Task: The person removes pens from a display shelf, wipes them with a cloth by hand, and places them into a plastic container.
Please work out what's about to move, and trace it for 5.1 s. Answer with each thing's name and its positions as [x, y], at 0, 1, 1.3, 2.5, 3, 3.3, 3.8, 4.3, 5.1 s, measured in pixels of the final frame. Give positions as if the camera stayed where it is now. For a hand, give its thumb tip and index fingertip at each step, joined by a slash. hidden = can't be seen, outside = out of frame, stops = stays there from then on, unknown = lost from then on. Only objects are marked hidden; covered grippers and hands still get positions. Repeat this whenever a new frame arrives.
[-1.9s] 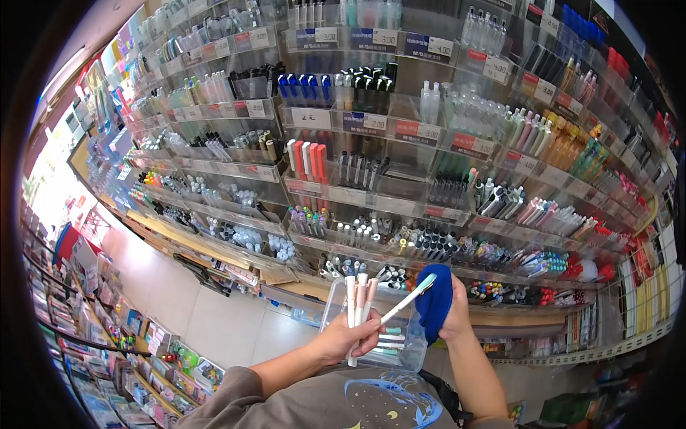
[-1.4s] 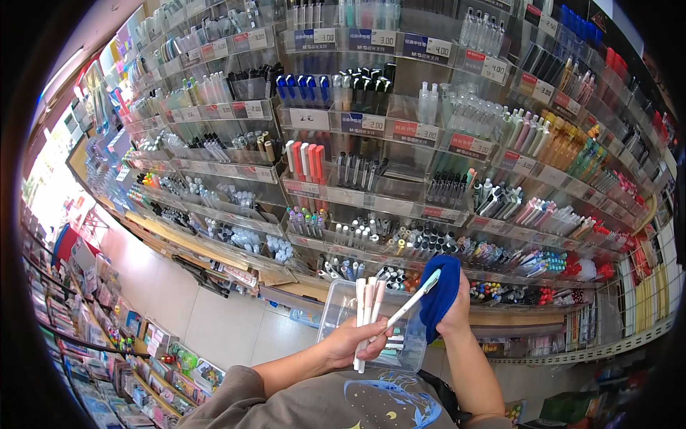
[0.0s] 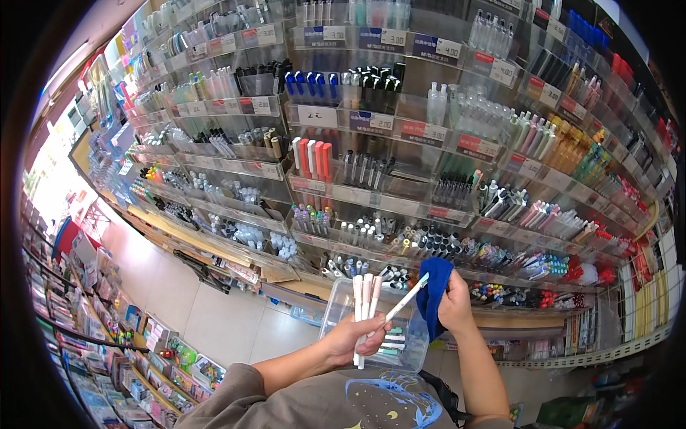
blue cloth: [433, 295] [418, 305] [419, 309] [409, 312] [409, 312] [402, 306] [426, 298] [420, 288] [433, 292]
bunch of white pens: [364, 304] [360, 299] [357, 296] [355, 283] [350, 284] [354, 286] [366, 296] [370, 301] [371, 304]
white pen with mint-green cap: [406, 299] [391, 292] [388, 288] [387, 269] [392, 268] [396, 271] [409, 286] [405, 291] [413, 294]
mint-green pen cap: [423, 280] [401, 304] [404, 307] [389, 304] [389, 304] hidden hidden hidden hidden
left hand: [383, 317]/[387, 328] [376, 311]/[385, 321] [372, 308]/[381, 317] [374, 292]/[384, 298] [377, 294]/[385, 298] [379, 296]/[385, 300] [390, 309]/[393, 314] [390, 310]/[390, 310] [394, 319]/[391, 318]
right hand: [432, 279]/[427, 268] [413, 297]/[411, 290] [412, 296]/[407, 294] [400, 299]/[397, 294] [401, 302]/[400, 299] [394, 307]/[393, 310] [424, 279]/[417, 270] [416, 282]/[415, 278] [442, 272]/[431, 273]

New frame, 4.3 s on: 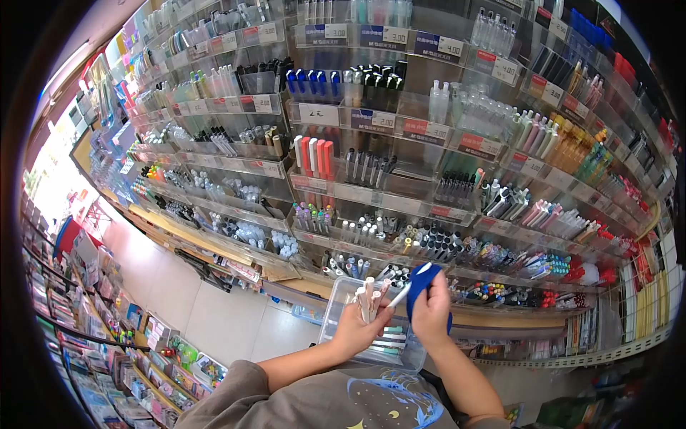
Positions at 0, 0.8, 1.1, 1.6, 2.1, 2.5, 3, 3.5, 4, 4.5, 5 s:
blue cloth: [421, 287] [435, 292] [436, 294] [411, 306] [426, 305] [423, 311] [401, 319] [405, 323] [412, 322] stops
bunch of white pens: [371, 300] [372, 303] [372, 300] [369, 296] [353, 284] [320, 262] [342, 271] [352, 289] [372, 306] [369, 327] [370, 325]
white pen with mint-green cap: [406, 290] [414, 293] [417, 293] [410, 282] [397, 307] [360, 289] [364, 319] [374, 333] [380, 345] stops
mint-green pen cap: hidden hidden hidden hidden hidden hidden [381, 287] [395, 306] [398, 309] [395, 313] [397, 315]
left hand: [392, 309]/[392, 309] [395, 318]/[392, 317] [397, 316]/[394, 317] [394, 310]/[394, 311] [380, 294]/[380, 294] [353, 266]/[354, 270] [367, 289]/[372, 295] [379, 307]/[386, 311] [392, 328]/[393, 331] [385, 350]/[388, 354] [387, 344]/[384, 353]
right hand: [417, 281]/[416, 277] [444, 271]/[433, 272] [454, 267]/[440, 266] [409, 290]/[405, 287] [393, 310]/[396, 314] [372, 324]/[382, 319] [394, 297]/[392, 292] [399, 299]/[398, 298] [401, 298]/[405, 295] [396, 307]/[394, 301] [401, 306]/[399, 303]

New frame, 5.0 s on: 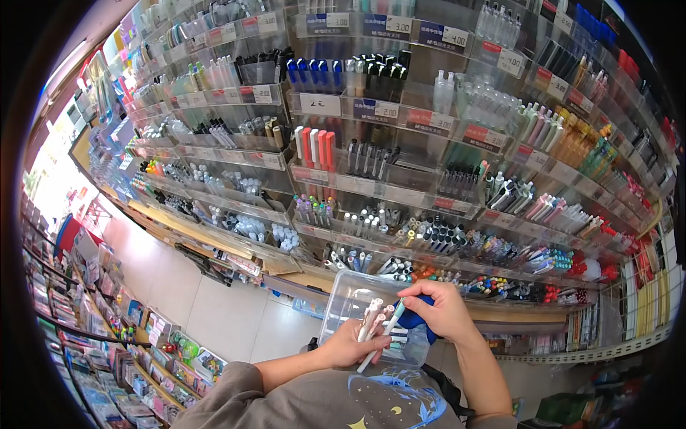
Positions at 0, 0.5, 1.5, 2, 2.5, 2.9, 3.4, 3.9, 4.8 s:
blue cloth: [416, 317] [408, 317] [395, 304] [408, 309] [405, 289] [425, 284] [421, 291] [432, 283] [422, 290]
bunch of white pens: [373, 320] [365, 293] [355, 274] [345, 268] [377, 296] [362, 301] [358, 295] [356, 296] [363, 302]
white pen with mint-green cap: [382, 336] [380, 312] hidden hidden hidden hidden hidden hidden hidden
mint-green pen cap: [400, 309] [398, 281] hidden hidden hidden hidden hidden hidden hidden
white pen with pink clip: hidden hidden hidden hidden hidden [389, 304] [402, 298] stops
left hand: [390, 339]/[386, 348] [384, 316]/[385, 324] [379, 291]/[379, 293] [365, 286]/[376, 284] [392, 319]/[388, 321] [383, 318]/[387, 316] [381, 311]/[387, 306] [379, 316]/[384, 318] [387, 320]/[391, 320]
right hand: [404, 300]/[402, 297] [406, 287]/[399, 278] [398, 292]/[401, 277] [408, 297]/[396, 288] [402, 280]/[400, 271] [437, 261]/[432, 256] [433, 264]/[425, 263] [450, 260]/[445, 251] [437, 265]/[426, 259]

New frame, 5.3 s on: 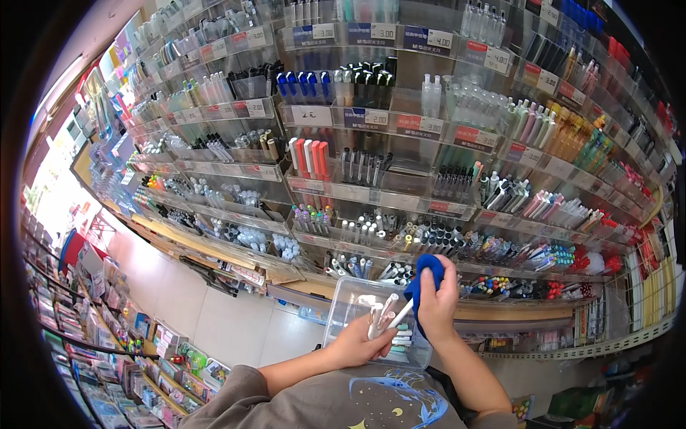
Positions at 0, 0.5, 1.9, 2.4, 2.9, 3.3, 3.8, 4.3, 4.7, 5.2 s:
blue cloth: [422, 284] [428, 294] [428, 315] [409, 314] [428, 315] [429, 315] [416, 323] [419, 312] [418, 306] [409, 299]
bunch of white pens: [378, 317] [365, 305] [300, 253] [317, 268] [359, 275] [371, 284] [315, 260] [396, 318] [374, 286] [377, 287]
white pen with pink clip: [403, 312] [409, 287] [354, 290] [365, 303] [384, 332] [388, 327] [370, 289] hidden hidden hidden
left hand: [394, 331]/[392, 327] [389, 321]/[387, 319] [328, 260]/[340, 265] [348, 278]/[356, 280] [375, 288]/[378, 283] [380, 301]/[380, 281] [331, 270]/[328, 263] [382, 333]/[385, 316] [380, 309]/[373, 292] [388, 310]/[384, 307]
right hand: [428, 268]/[429, 259] [453, 265]/[438, 268] [373, 328]/[375, 313] [397, 298]/[395, 294] [374, 318]/[377, 312] [378, 321]/[385, 304] [401, 303]/[410, 291] [407, 298]/[427, 285] [429, 279]/[426, 282] [397, 297]/[405, 290]

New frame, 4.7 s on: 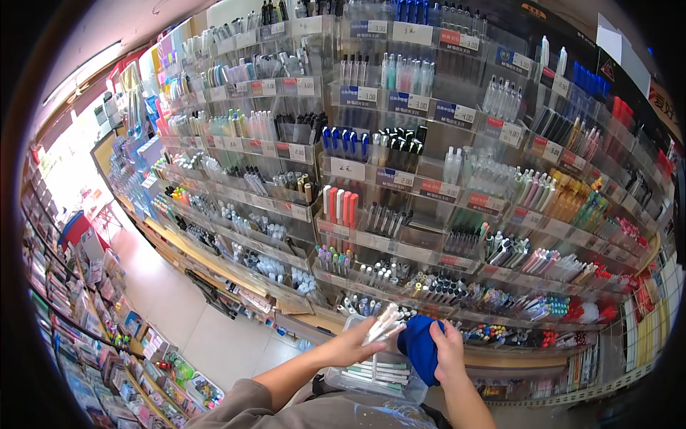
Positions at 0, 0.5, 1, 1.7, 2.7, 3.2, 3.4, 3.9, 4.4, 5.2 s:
blue cloth: [420, 345] [413, 338] [420, 336] [419, 340] [447, 351] [419, 332] [418, 332] [419, 340] [417, 334] [419, 339]
white pen with pink clip: hidden [396, 339] [398, 328] [398, 327] [399, 325] [400, 328] [400, 327] [402, 329] [401, 331] [411, 337]
left hand: [386, 345]/[381, 330] [393, 346]/[389, 343] [394, 344]/[385, 340] [391, 346]/[386, 343] [391, 345]/[386, 346] [391, 347]/[388, 344] [391, 346]/[387, 343] [391, 345]/[388, 344] [389, 344]/[388, 342] [396, 354]/[393, 349]
right hand: [433, 323]/[430, 325] [403, 336]/[411, 329] [434, 318]/[433, 316] [408, 332]/[411, 326] [404, 335]/[405, 330] [422, 323]/[428, 319] [422, 323]/[427, 321] [423, 318]/[429, 312] [416, 322]/[418, 322] [429, 318]/[433, 319]

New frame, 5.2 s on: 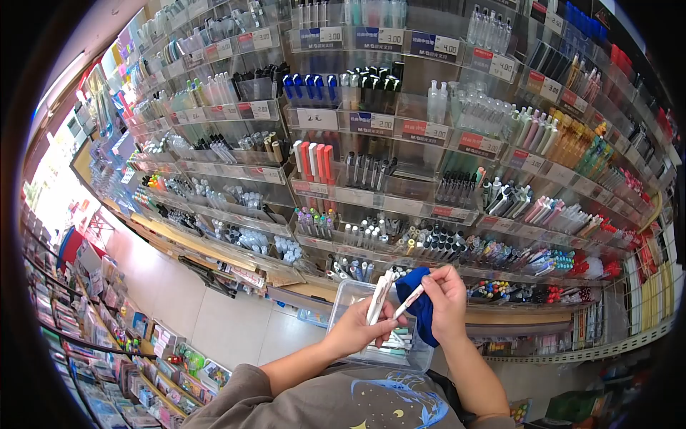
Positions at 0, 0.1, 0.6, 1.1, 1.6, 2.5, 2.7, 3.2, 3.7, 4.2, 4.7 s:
blue cloth: [418, 304] [419, 304] [417, 305] [428, 298] [413, 300] [411, 311] [434, 311] [434, 310] [436, 312] [408, 307] [417, 308]
bunch of white pens: [379, 298] [379, 297] [379, 297] [369, 298] [379, 301] [358, 278] [370, 277] [318, 272] [353, 294] [395, 330] [363, 294]
white pen with pink clip: [408, 301] [409, 300] [406, 303] [413, 292] [412, 289] [403, 290] [384, 312] [363, 295] [375, 311] hidden hidden
left hand: [394, 321]/[390, 316] [394, 321]/[389, 314] [398, 318]/[396, 311] [384, 315]/[387, 314] [392, 319]/[394, 319] [370, 289]/[372, 296] [385, 294]/[382, 296] [340, 279]/[344, 282] [367, 304]/[369, 298] [383, 339]/[393, 323] [373, 313]/[380, 311]
right hand: [426, 278]/[431, 279] [428, 278]/[433, 277] [414, 287]/[420, 283] [458, 270]/[452, 268] [419, 287]/[429, 275] [403, 299]/[414, 287] [384, 316]/[392, 301] [384, 316]/[388, 305] [384, 313]/[391, 309] [410, 294]/[415, 286] [426, 285]/[429, 273]

